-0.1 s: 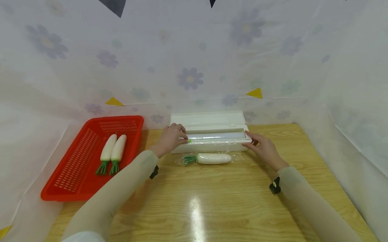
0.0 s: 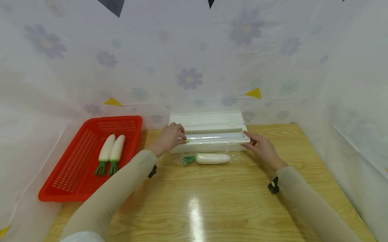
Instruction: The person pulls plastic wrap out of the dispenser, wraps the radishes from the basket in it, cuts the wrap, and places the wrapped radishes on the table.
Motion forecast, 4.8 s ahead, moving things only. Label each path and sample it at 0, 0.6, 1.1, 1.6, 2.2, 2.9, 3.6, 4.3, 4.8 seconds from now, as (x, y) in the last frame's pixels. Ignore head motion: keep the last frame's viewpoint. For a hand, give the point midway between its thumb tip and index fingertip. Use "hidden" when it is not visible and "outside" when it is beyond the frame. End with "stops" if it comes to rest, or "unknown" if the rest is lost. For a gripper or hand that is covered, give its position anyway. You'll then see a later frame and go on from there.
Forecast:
white radish in plastic wrap: (208, 159) (208, 159) (208, 159) (208, 159) (207, 158) (206, 161) (207, 171) (207, 173) (207, 177)
green slide cutter of the wrap dispenser: (187, 141) (179, 141) (170, 141) stops
left hand: (188, 142) (180, 142) (171, 142) (171, 142) (200, 157) (201, 160) (200, 174) (203, 176) (203, 177)
right hand: (245, 138) (246, 138) (245, 138) (246, 138) (223, 157) (222, 163) (222, 168) (222, 174) (223, 175)

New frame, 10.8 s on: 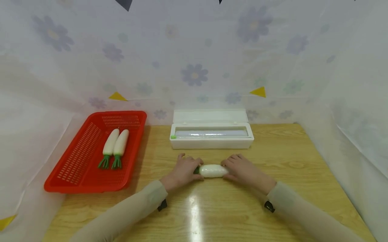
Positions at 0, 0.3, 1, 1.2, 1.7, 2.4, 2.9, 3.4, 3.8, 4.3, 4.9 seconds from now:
right hand: (224, 170) (224, 165) (227, 167) (227, 168) (232, 163) (235, 163) (229, 169) (231, 163) (233, 163) (237, 166) (238, 165)

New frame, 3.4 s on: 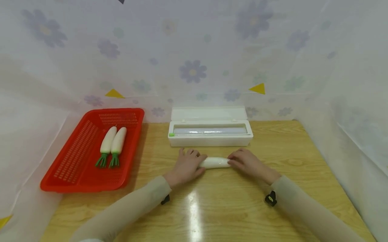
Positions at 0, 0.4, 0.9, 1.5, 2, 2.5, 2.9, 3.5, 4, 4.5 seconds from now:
left hand: (208, 164) (207, 165) (208, 166) (208, 166) (207, 167) (208, 167) (208, 166) (208, 165) (209, 166) (199, 165)
right hand: (230, 161) (232, 161) (236, 163) (236, 162) (241, 157) (234, 162) (230, 158) (228, 164) stops

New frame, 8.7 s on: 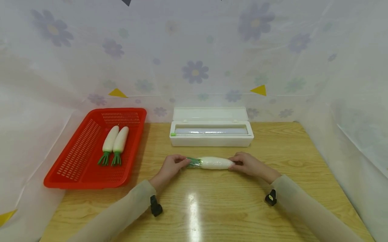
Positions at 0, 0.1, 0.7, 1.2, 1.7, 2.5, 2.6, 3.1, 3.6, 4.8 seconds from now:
white radish in plastic wrap: (212, 163) (212, 163) (212, 162) (212, 163) (212, 164) (215, 173) (215, 174) (216, 176) (221, 178) (224, 178)
left hand: (190, 160) (190, 161) (197, 157) (210, 163) (210, 164) (212, 172) (212, 173) (212, 177) (219, 183) (217, 180)

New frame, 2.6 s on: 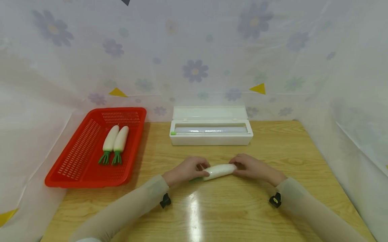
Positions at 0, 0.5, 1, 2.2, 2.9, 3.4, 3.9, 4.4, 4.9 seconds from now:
white radish in plastic wrap: (215, 172) (216, 174) (221, 177) (224, 176) (218, 181) (212, 176) (222, 165) (275, 125) (303, 135)
left hand: (212, 171) (212, 175) (219, 181) (217, 178) (197, 166) (186, 157) (185, 157) (186, 159) (187, 160)
right hand: (233, 168) (233, 161) (229, 169) (227, 159) (226, 167) (227, 170) (239, 164) (288, 137) (313, 151)

